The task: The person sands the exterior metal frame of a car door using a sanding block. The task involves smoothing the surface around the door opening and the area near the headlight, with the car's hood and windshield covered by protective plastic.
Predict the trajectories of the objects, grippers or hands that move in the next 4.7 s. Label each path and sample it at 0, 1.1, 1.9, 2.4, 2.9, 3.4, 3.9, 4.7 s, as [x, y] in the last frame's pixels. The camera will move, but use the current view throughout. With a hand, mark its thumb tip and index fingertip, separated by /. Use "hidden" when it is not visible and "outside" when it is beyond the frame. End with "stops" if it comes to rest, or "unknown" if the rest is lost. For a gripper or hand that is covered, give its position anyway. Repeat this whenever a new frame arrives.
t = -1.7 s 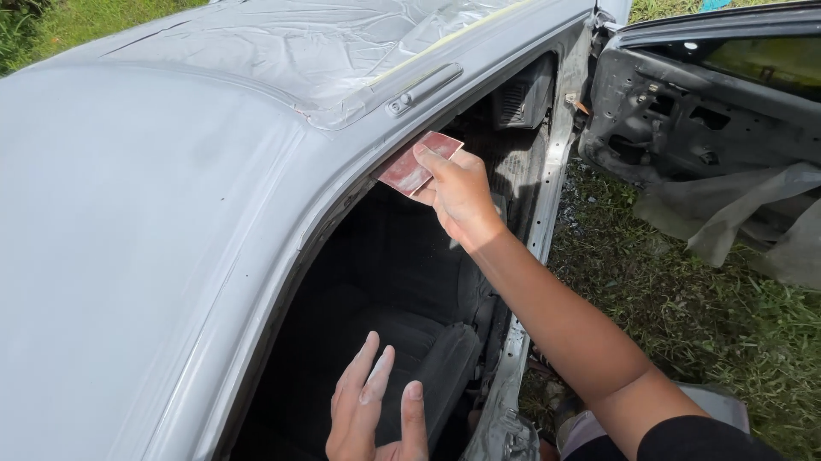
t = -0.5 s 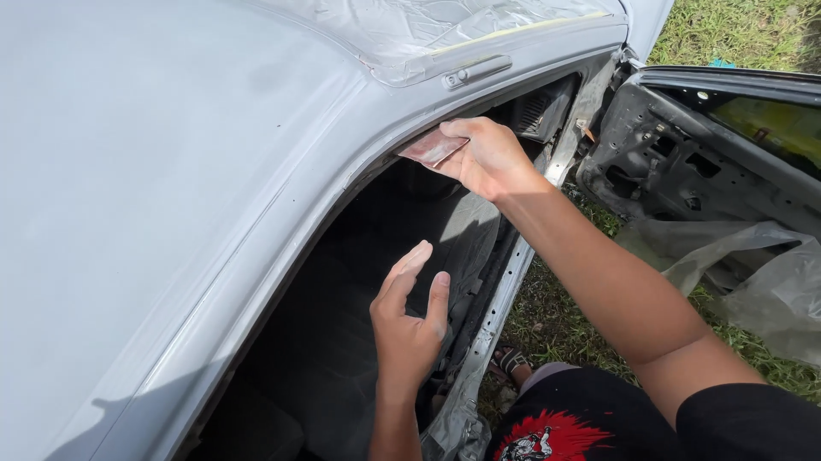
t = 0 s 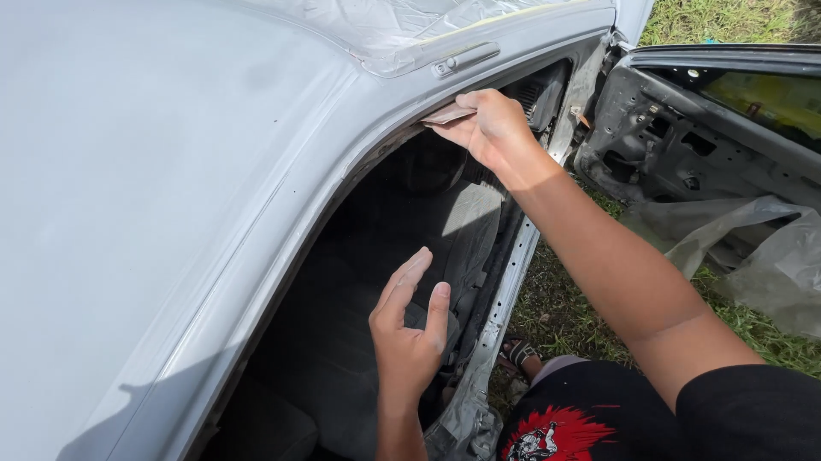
reddish-brown sandpaper pad: [449, 114] [470, 94] [582, 42] [491, 98] [281, 223] [335, 230] [356, 204] [260, 369]
left hand: [442, 287]/[431, 256] [495, 233]/[492, 210] [495, 107]/[476, 103] [466, 242]/[438, 212] outside outside outside outside
right hand: [464, 103]/[453, 100] [478, 84]/[464, 86] [576, 43]/[590, 46] [489, 98]/[492, 104] [279, 220]/[275, 222] [329, 232]/[327, 237] [359, 198]/[353, 197] [259, 358]/[276, 378]

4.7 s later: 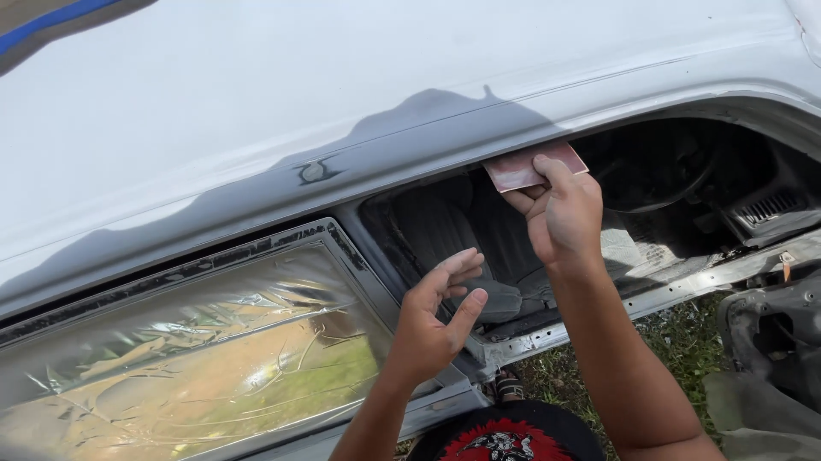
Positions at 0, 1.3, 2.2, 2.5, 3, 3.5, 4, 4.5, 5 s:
reddish-brown sandpaper pad: [534, 166] [433, 192] [472, 179] [608, 162] [572, 151] [672, 125] [637, 136] [606, 153] [604, 159]
left hand: [482, 294]/[477, 250] [373, 328]/[395, 274] [382, 319]/[395, 269] [400, 312]/[407, 263] [492, 272]/[491, 229] [482, 266]/[481, 225] [492, 266]/[494, 224] [432, 278]/[434, 238] [406, 309]/[419, 264]
right hand: [537, 160]/[542, 181] [444, 174]/[432, 200] [505, 159]/[487, 193] [638, 152]/[613, 169] [598, 133]/[588, 154] [690, 110]/[671, 119] [660, 117]/[648, 128] [626, 140]/[584, 152] [623, 151]/[594, 158]

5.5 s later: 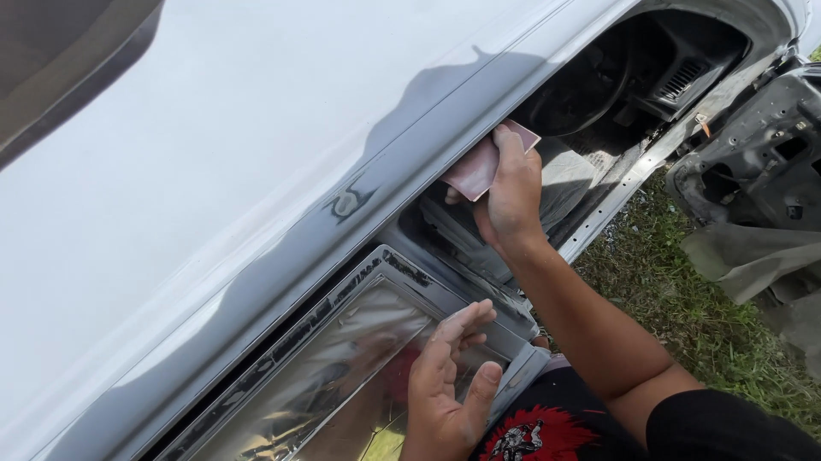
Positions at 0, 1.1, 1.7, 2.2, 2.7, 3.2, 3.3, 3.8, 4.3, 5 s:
reddish-brown sandpaper pad: [489, 160] [467, 174] [455, 183] [505, 132] [508, 128] [630, 22] outside outside [577, 68] [495, 259]
left hand: [494, 362]/[482, 304] [459, 387]/[447, 326] [462, 387]/[446, 327] [479, 390]/[462, 324] [516, 360]/[491, 299] [567, 320]/[526, 267] [573, 307]/[529, 256] [668, 241]/[619, 199] [624, 315]/[569, 268] [537, 338]/[505, 299]
right hand: [495, 126]/[471, 145] [476, 149]/[464, 182] [463, 159]/[448, 195] [515, 108]/[499, 132] [519, 98]/[498, 122] [632, 13]/[629, 28] outside outside [596, 54]/[566, 73] [487, 267]/[500, 272]

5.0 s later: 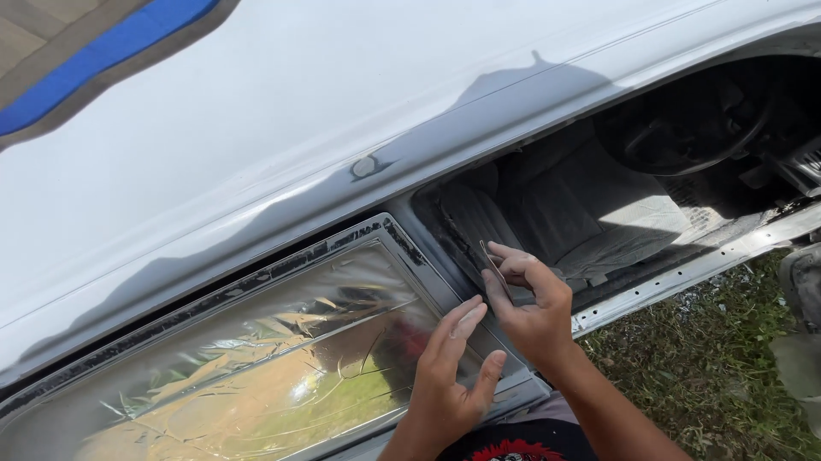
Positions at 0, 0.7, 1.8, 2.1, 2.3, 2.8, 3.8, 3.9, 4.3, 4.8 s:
reddish-brown sandpaper pad: [496, 270] [470, 276] [466, 243] [475, 250] [444, 218] [453, 226] [479, 272] [464, 250] [472, 260] [468, 243]
left hand: [500, 354]/[486, 308] [451, 292]/[437, 268] [444, 276]/[445, 267] [414, 211]/[409, 190] [410, 212]/[405, 190] [411, 204]/[406, 186] [400, 213]/[400, 190] stops
right hand: [487, 275]/[496, 283] [479, 304]/[468, 273] [463, 260]/[451, 241] [473, 270]/[460, 248] [433, 239]/[421, 217] [443, 247]/[432, 225] [472, 291]/[456, 280] [453, 271]/[438, 257] [470, 274]/[456, 258] [467, 261]/[455, 240]

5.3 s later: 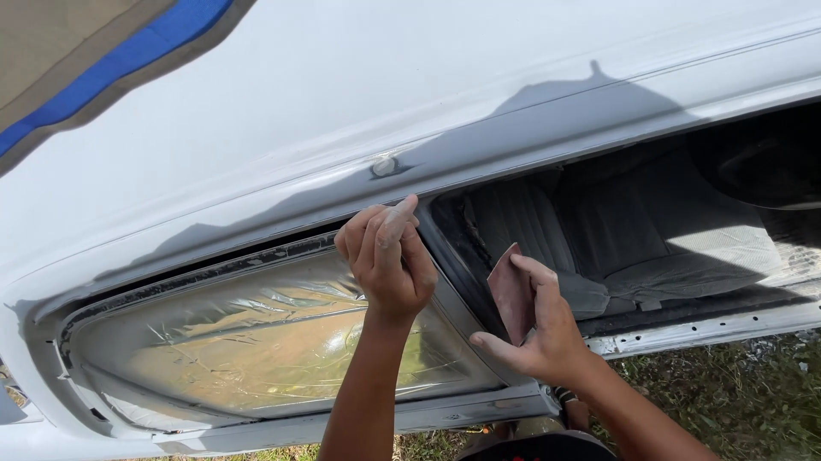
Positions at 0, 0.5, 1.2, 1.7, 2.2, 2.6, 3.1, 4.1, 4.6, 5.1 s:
reddish-brown sandpaper pad: [512, 293] [483, 291] [485, 289] [480, 292] [442, 254] [435, 245] [472, 283] [457, 226] [462, 234] [476, 257]
left hand: [401, 223]/[414, 201] [407, 219]/[420, 200] [418, 246]/[414, 196] [439, 277]/[415, 203] [380, 329]/[374, 227] [384, 329]/[366, 231] [388, 311]/[362, 233] [391, 319]/[365, 235] [399, 311]/[373, 232] [404, 295]/[371, 228]
right hand: [478, 343]/[518, 257] [487, 315]/[481, 282] [498, 320]/[485, 279] [485, 321]/[479, 273] [448, 304]/[441, 231] [443, 273]/[434, 220] [483, 307]/[468, 266] [480, 238]/[456, 231] [475, 260]/[441, 245] [473, 269]/[456, 259]

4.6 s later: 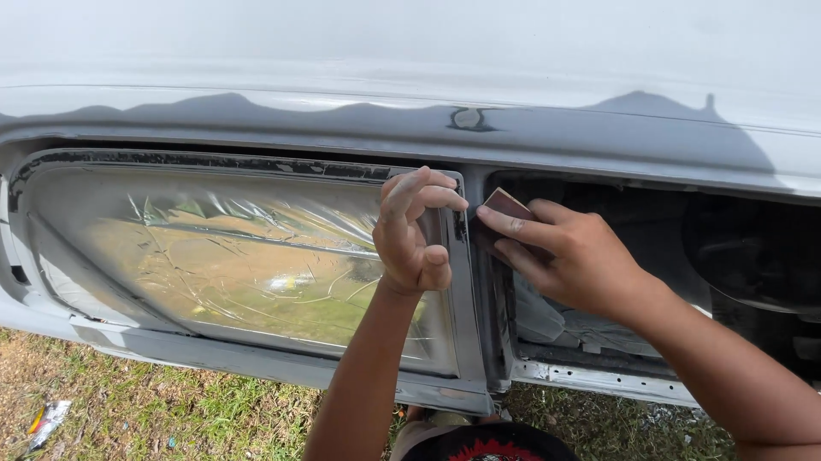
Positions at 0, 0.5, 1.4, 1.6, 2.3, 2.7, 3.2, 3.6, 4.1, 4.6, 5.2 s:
reddish-brown sandpaper pad: [505, 215] [502, 243] [498, 211] [500, 281] [506, 208] [497, 236] [493, 199] [497, 211] [499, 196] [497, 264] [501, 289]
left hand: [437, 264]/[433, 177] [446, 251]/[431, 173] [429, 246]/[424, 179] [433, 250]/[430, 180] [426, 256]/[418, 178] [432, 258]/[424, 179] [426, 260]/[416, 181] [412, 263]/[406, 183] [410, 259]/[401, 184] [459, 246]/[444, 189] [448, 243]/[434, 182]
right hand: [507, 245]/[482, 218] [492, 255]/[483, 238] [482, 217]/[477, 203] [487, 284]/[478, 271] [491, 224]/[477, 206] [486, 242]/[468, 227] [479, 191]/[519, 160] [487, 208]/[523, 211] [484, 186]/[518, 197] [486, 257]/[522, 268] [484, 281]/[511, 306]

